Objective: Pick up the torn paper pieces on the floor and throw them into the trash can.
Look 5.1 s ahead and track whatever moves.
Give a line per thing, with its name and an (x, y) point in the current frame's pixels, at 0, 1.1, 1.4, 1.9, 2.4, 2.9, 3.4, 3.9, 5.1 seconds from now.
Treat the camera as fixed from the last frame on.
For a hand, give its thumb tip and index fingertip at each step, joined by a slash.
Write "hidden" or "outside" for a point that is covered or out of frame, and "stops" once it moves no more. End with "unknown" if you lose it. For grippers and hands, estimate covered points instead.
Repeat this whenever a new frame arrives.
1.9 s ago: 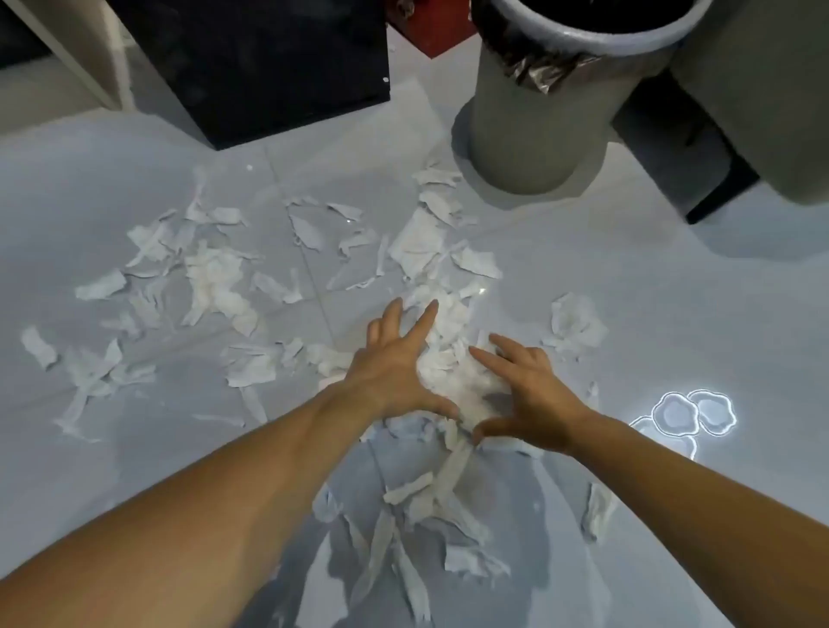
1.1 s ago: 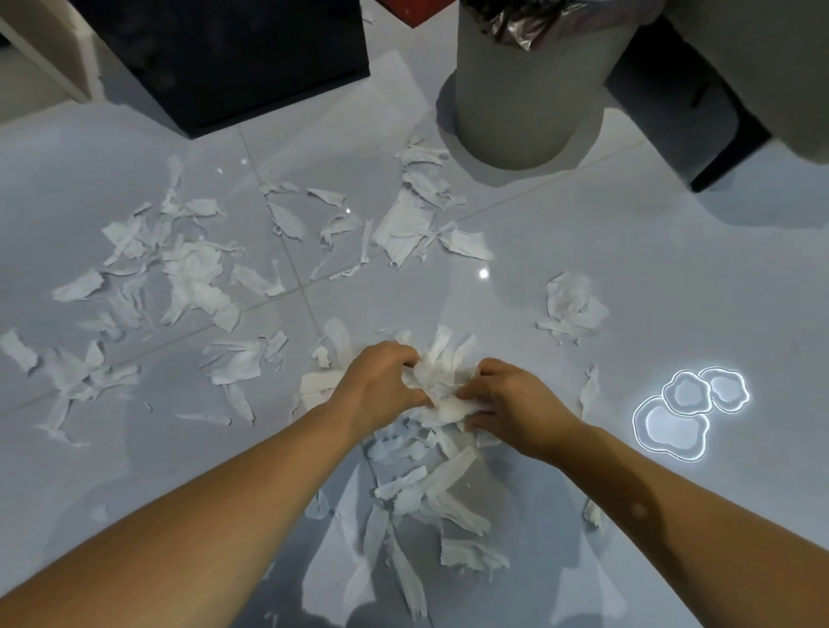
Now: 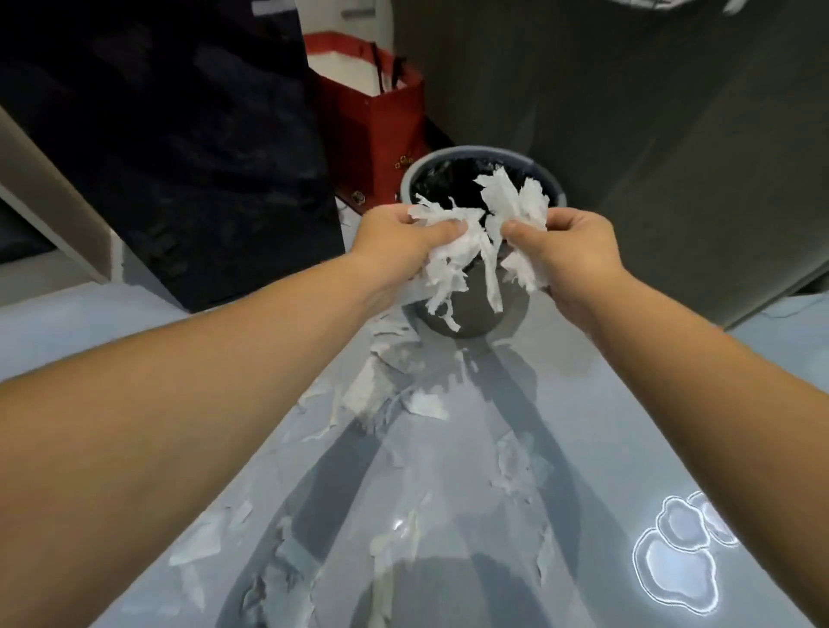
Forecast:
bunch of torn white paper: (372, 388) (372, 388) (372, 388) (400, 444) (415, 469) (453, 245) (480, 231) hidden hidden
crumpled white paper scrap: (517, 464) (517, 464) (504, 468) (496, 498) (488, 492) (522, 260) hidden hidden hidden
wad of torn white paper: outside outside outside outside outside outside outside outside (405, 575)
left hand: (467, 227)/(451, 230) (441, 442)/(419, 412) (435, 486)/(416, 410) (413, 484)/(407, 459) (425, 480)/(415, 463) (460, 262)/(449, 250) (485, 204)/(471, 185) (457, 622)/(454, 582) (411, 574)/(407, 548)
right hand: (500, 230)/(505, 234) (509, 466)/(513, 435) (490, 492)/(494, 448) (488, 515)/(484, 485) (480, 487)/(485, 486) (504, 251)/(512, 252) (531, 167)/(532, 170) outside/(534, 592) (537, 552)/(538, 537)

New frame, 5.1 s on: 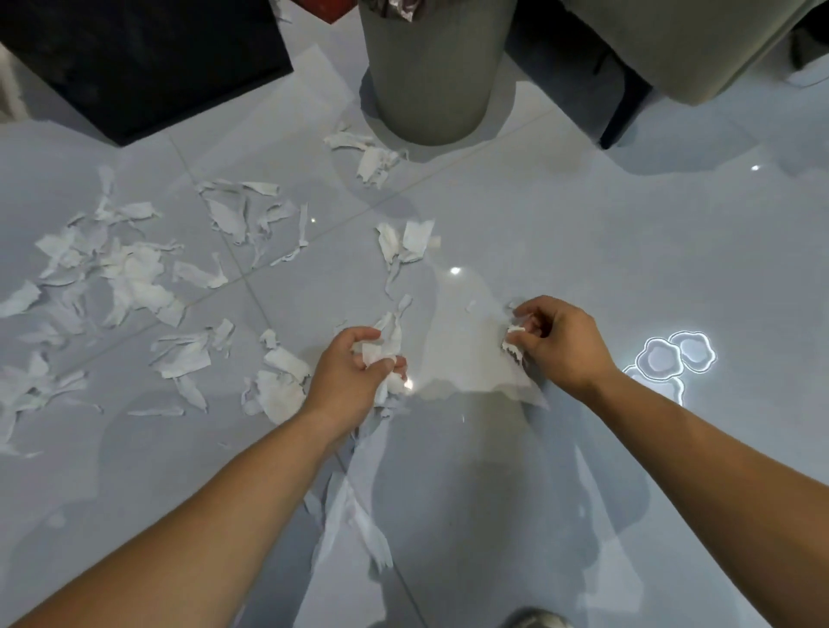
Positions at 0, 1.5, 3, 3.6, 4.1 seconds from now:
wad of torn white paper: (383, 363) (326, 366) (328, 408) (355, 403) (386, 398)
left hand: (388, 361)/(383, 341) (320, 305)/(337, 327) (332, 365)/(337, 368) (360, 364)/(367, 367) (397, 360)/(400, 362)
right hand: (511, 335)/(513, 321) (384, 264)/(386, 257) (464, 317)/(469, 299) (520, 282)/(518, 289) (501, 313)/(504, 318)

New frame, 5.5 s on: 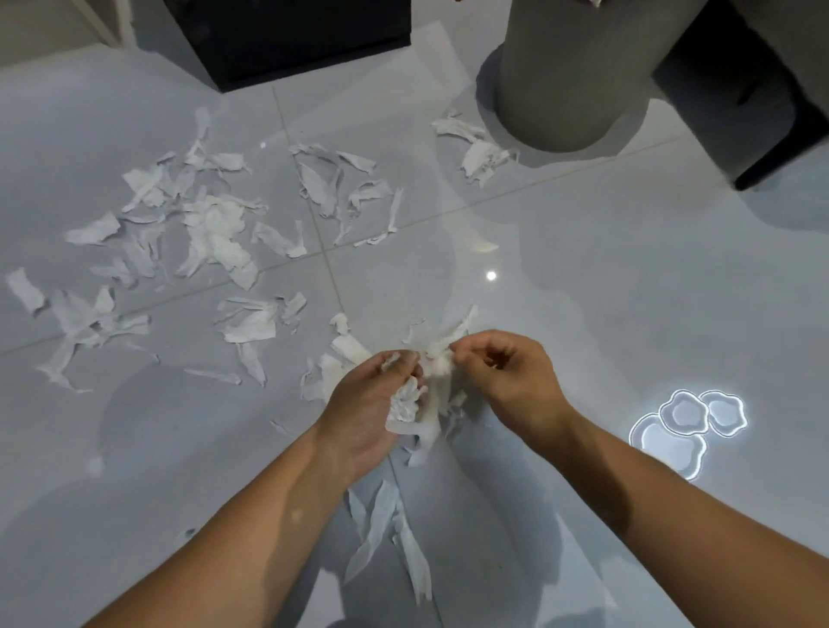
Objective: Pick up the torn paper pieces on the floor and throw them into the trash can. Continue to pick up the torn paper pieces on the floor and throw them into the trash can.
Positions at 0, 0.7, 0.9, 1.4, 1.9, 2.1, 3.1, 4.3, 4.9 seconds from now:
wad of torn white paper: (405, 404) (376, 414) (364, 416) (386, 362) outside outside hidden hidden hidden
torn white paper strips: (440, 373) (423, 413) (414, 416) (440, 322) outside outside hidden hidden hidden
wad of white paper scraps: (483, 159) (483, 159) (483, 159) (483, 159) (483, 159) (483, 159) (483, 159) (475, 153) (432, 174)
left hand: (414, 356)/(424, 364) (388, 365)/(392, 370) (375, 367)/(379, 371) (400, 310)/(404, 320) outside outside outside (376, 147)/(407, 182) (434, 143)/(449, 157)
right hand: (461, 354)/(453, 349) (442, 393)/(439, 395) (423, 460)/(420, 410) (466, 327)/(467, 334) outside outside outside (463, 164)/(479, 152) (436, 164)/(443, 157)

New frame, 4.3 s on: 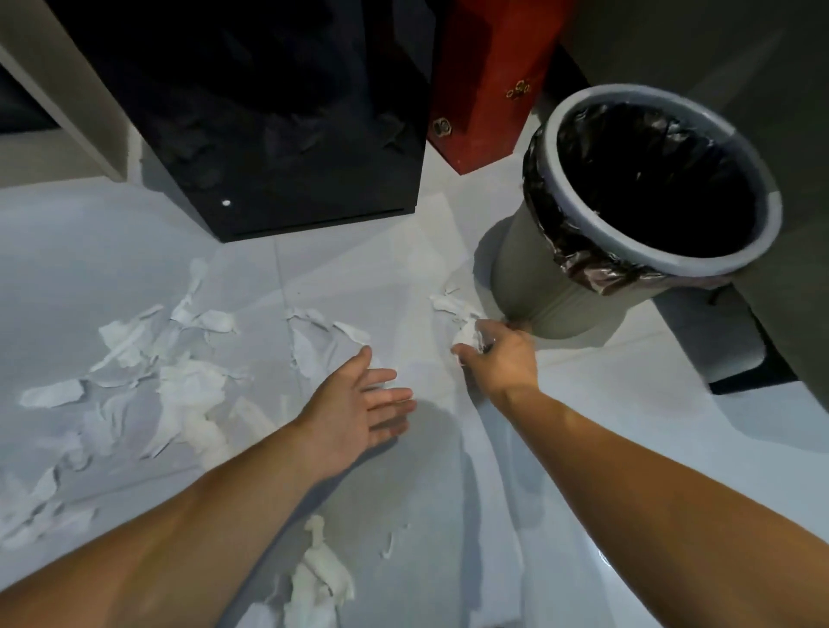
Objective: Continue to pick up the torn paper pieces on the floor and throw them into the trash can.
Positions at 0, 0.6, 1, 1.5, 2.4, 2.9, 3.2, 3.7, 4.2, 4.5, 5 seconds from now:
wad of white paper scraps: (469, 334) (427, 370) (372, 376) (381, 395) (264, 449) (312, 442) (312, 446) (296, 461) (319, 451) (322, 435) (558, 162)
left hand: (374, 350)/(401, 377) (431, 341)/(444, 348) (380, 350)/(390, 348) (385, 347)/(412, 364) (240, 396)/(269, 417) (301, 404)/(316, 413) (289, 400)/(321, 413) (290, 422)/(292, 425) (303, 404)/(333, 414) (311, 403)/(325, 398) (568, 105)/(565, 116)
right hand: (457, 349)/(473, 332) (432, 371)/(440, 363) (439, 314)/(445, 292) (383, 391)/(386, 389) (303, 384)/(300, 380) (314, 425)/(306, 418) (323, 423)/(312, 418) (352, 415)/(357, 369) (315, 426)/(323, 422) (313, 429)/(320, 397) (625, 117)/(609, 109)

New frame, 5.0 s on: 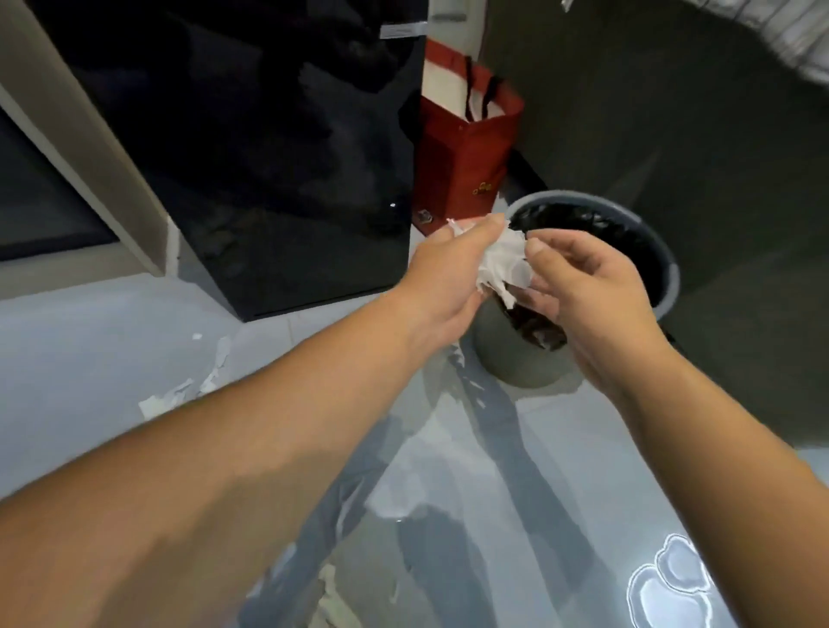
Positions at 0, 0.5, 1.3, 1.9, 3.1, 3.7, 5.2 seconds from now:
wad of white paper scraps: (500, 262) (568, 297) hidden hidden hidden hidden hidden
small white paper scraps: (313, 379) (313, 379) (313, 379) (285, 466) (326, 484) (360, 461) (188, 533)
left hand: (498, 229)/(501, 231) (608, 181)/(573, 203) (237, 439)/(268, 451) (209, 480)/(247, 483) (319, 454)/(336, 460) (359, 435)/(378, 438) (179, 497)/(201, 492)
right hand: (530, 241)/(521, 235) (644, 232)/(623, 238) (319, 421)/(327, 397) (280, 501)/(281, 452) (322, 503)/(327, 492) (431, 392)/(438, 389) (192, 451)/(194, 386)

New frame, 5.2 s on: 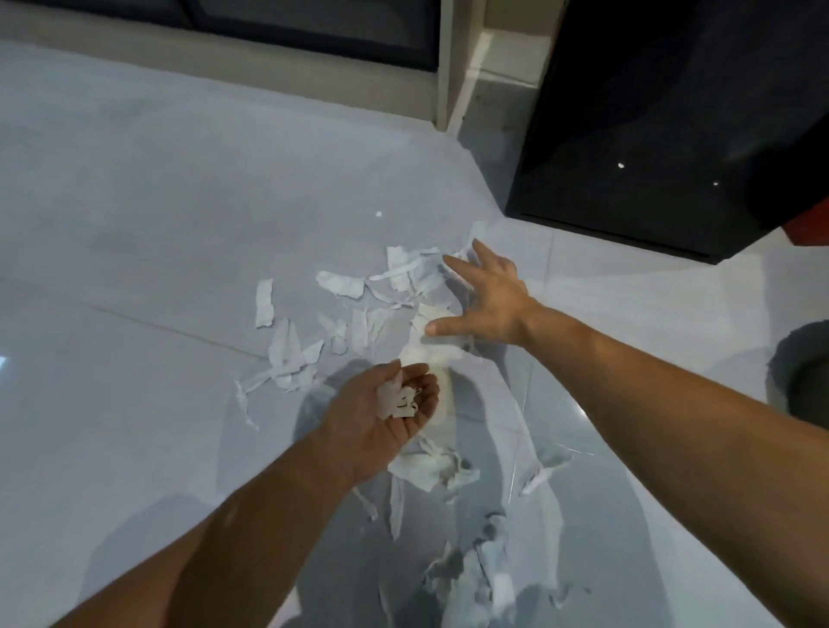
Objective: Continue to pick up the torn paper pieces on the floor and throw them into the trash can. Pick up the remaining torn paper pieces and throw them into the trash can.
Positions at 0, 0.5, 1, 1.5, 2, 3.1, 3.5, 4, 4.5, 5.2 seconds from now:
small white paper scraps: (398, 399) (366, 410) (422, 401) (605, 384) outside hidden hidden hidden hidden hidden
large bunch of torn white paper: (434, 334) (436, 355) (478, 343) (673, 357) outside hidden hidden hidden hidden hidden
small bunch of torn white paper: (405, 268) (405, 268) (405, 268) (405, 268) (405, 268) (405, 268) (405, 268) (410, 354) (399, 376) (324, 399)
left hand: (406, 362)/(430, 371) (376, 376)/(402, 385) (429, 365)/(457, 379) (623, 333)/(650, 337) outside (436, 293)/(437, 306) (328, 310)/(359, 335) (328, 345)/(368, 370) (395, 319)/(420, 334) (327, 346)/(340, 367)
right hand: (426, 323)/(444, 258) (433, 378)/(420, 332) (463, 346)/(467, 336) (661, 335)/(653, 325) outside (575, 379)/(572, 354) (427, 376)/(433, 312) (413, 353)/(409, 346) (382, 387)/(375, 390) (453, 256)/(449, 262)

